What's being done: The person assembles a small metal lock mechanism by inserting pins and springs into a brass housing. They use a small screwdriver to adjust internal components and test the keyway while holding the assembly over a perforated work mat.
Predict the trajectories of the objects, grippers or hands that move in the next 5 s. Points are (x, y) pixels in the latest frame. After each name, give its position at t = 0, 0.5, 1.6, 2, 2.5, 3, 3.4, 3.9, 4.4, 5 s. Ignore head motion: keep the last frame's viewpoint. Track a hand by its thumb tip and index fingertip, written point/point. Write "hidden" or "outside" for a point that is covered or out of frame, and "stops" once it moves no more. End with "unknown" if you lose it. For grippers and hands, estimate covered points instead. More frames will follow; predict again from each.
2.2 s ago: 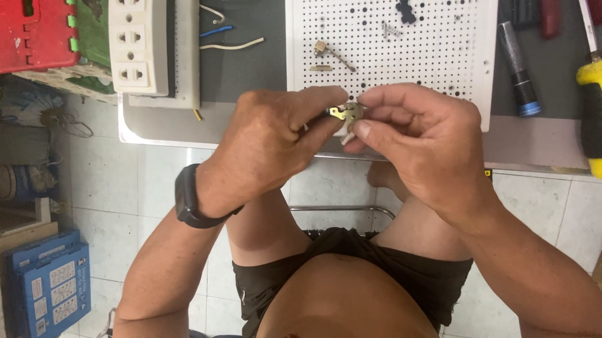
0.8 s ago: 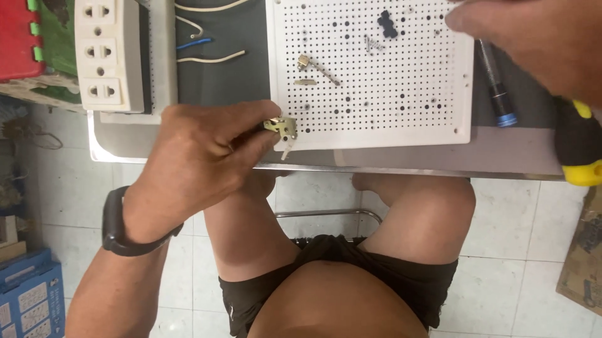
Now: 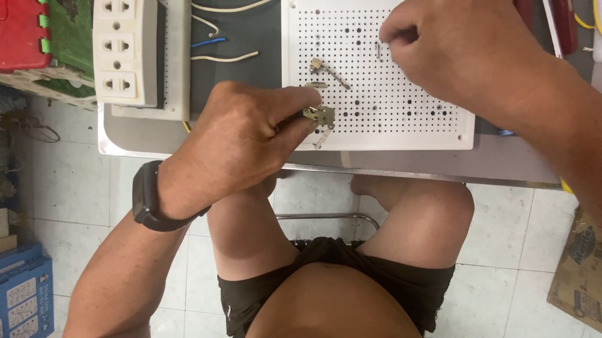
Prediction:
brass lock mechanism: (324, 116) (330, 117) (335, 117) (335, 118) (342, 117) (346, 118) (345, 119) (345, 118) (343, 118) (357, 116)
small metal pin: (379, 50) (379, 50) (379, 50) hidden hidden hidden (345, 107) (348, 109) (358, 113) (371, 118)
left hand: (309, 108)/(278, 132) (308, 110)/(295, 129) (315, 109)/(295, 125) (316, 112)/(296, 127) (325, 112)/(310, 123) (323, 110)/(315, 126) (333, 111)/(322, 126) (332, 113)/(319, 127) (334, 110)/(316, 130) (340, 113)/(349, 106)
right hand: (429, 47)/(434, 60) (405, 37)/(401, 51) (429, 81)/(441, 109) (431, 77)/(426, 93) (367, 84)/(377, 92) (349, 99)/(351, 107) (352, 97)/(356, 111) (357, 98)/(358, 111) (370, 94)/(359, 113) (384, 107)/(383, 118)

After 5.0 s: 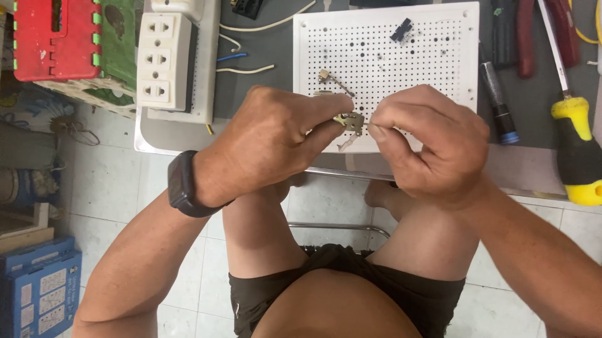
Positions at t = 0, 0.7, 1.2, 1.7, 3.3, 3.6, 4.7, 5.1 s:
brass lock mechanism: (352, 122) (364, 130) (362, 124) (344, 125) (354, 128) (353, 129) (356, 134) (357, 137)
small black screwdriver: hidden hidden hidden hidden hidden (445, 104) (414, 117) (415, 121)
small metal pin: (367, 125) (394, 128) hidden hidden (412, 102) stops
left hand: (337, 119)/(344, 113) (349, 130)/(361, 110) (350, 123)/(356, 118) (331, 127)/(338, 120) (346, 126)/(356, 116) (343, 125)/(351, 119) (349, 127)/(357, 125) (349, 132)/(358, 125)
right hand: (376, 114)/(375, 124) (404, 127)/(395, 132) (432, 96)/(428, 114) unknown

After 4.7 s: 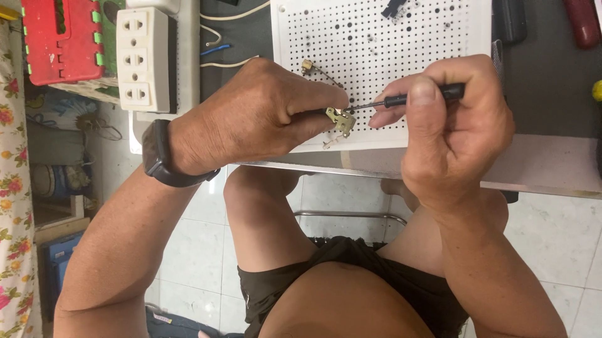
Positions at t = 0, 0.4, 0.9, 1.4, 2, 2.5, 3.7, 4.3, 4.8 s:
small black screwdriver: (403, 100) (404, 105) (400, 109) (400, 106) (410, 110) (409, 106) (406, 106) (407, 81) (403, 77)
left hand: (334, 114)/(343, 111) (334, 119)/(344, 111) (334, 121)/(342, 106) (334, 121)/(346, 103) (334, 122)/(345, 100) (332, 121)/(343, 98) (334, 115)/(343, 102) (331, 118)/(344, 96) (329, 124)/(343, 95)
right hand: (424, 80)/(418, 86) (424, 89)/(418, 90) (426, 94)/(418, 95) (425, 96)/(423, 91) (441, 98)/(439, 96) (436, 98)/(435, 93) (434, 98)/(433, 95) (413, 70)/(417, 72) (356, 108)/(348, 108)

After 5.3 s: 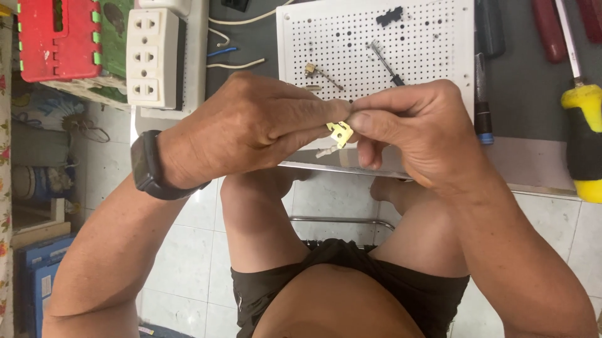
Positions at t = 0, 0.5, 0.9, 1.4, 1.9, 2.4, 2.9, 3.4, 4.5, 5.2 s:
brass lock mechanism: (341, 132) (338, 127) (334, 131) (331, 123) (329, 122) (332, 122) (334, 124) (334, 121) stops
left hand: (330, 133)/(351, 105) (329, 128)/(345, 103) (325, 132)/(339, 109) (326, 127)/(337, 108) (327, 131)/(335, 114) (322, 124)/(335, 117) (322, 125)/(333, 121) (325, 121)/(332, 123) (323, 112)/(331, 107) (322, 115)/(330, 109)
right hand: (351, 122)/(345, 112) (350, 117)/(343, 116) (345, 117)/(343, 121) (328, 139)/(336, 107) (336, 130)/(334, 107) (339, 140)/(339, 109) (338, 139)/(343, 109) (337, 137)/(339, 100) (332, 137)/(337, 99) (330, 137)/(342, 87)

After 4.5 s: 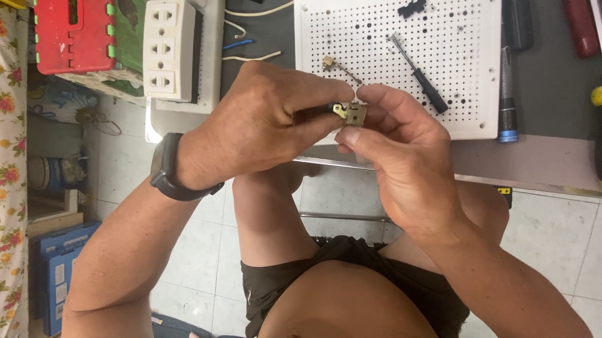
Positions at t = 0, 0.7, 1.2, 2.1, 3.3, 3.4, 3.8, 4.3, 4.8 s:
brass lock mechanism: (352, 114) (350, 114) (345, 117) (340, 114) stops
small black screwdriver: (419, 75) (419, 75) (419, 75) (448, 79) (390, 116) (391, 116) (394, 133) stops
left hand: (342, 108)/(350, 103) (340, 111)/(348, 106) (335, 113)/(334, 119) (330, 105)/(336, 108) (337, 110)/(345, 101) stops
right hand: (349, 134)/(354, 94) (347, 134)/(360, 83) (346, 137)/(358, 93) (468, 83)/(459, 89) (395, 117)/(396, 118) (399, 119)/(401, 118) (400, 138)/(400, 137) (398, 142)/(398, 144) (395, 142)/(395, 141)

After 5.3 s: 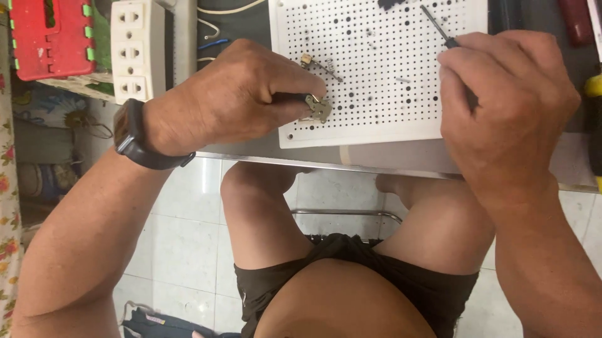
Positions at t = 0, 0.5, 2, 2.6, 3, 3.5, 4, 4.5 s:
small black screwdriver: (453, 46) (438, 54) stops
small metal pin: (404, 81) hidden (324, 98) (318, 100) (320, 100) (319, 103) hidden hidden
left hand: (317, 107)/(321, 103) (315, 105)/(317, 103) (307, 106)/(303, 112) (302, 103)/(290, 112) (297, 101)/(275, 110) (296, 101)/(273, 109) (307, 99)/(276, 110) (306, 105)/(299, 113)
right hand: (465, 51)/(447, 58) (456, 84)/(453, 96) (336, 91)/(332, 114) (329, 92)/(320, 107) (332, 90)/(322, 105) (342, 88)/(332, 117) (341, 91)/(328, 115) (342, 89)/(347, 124)

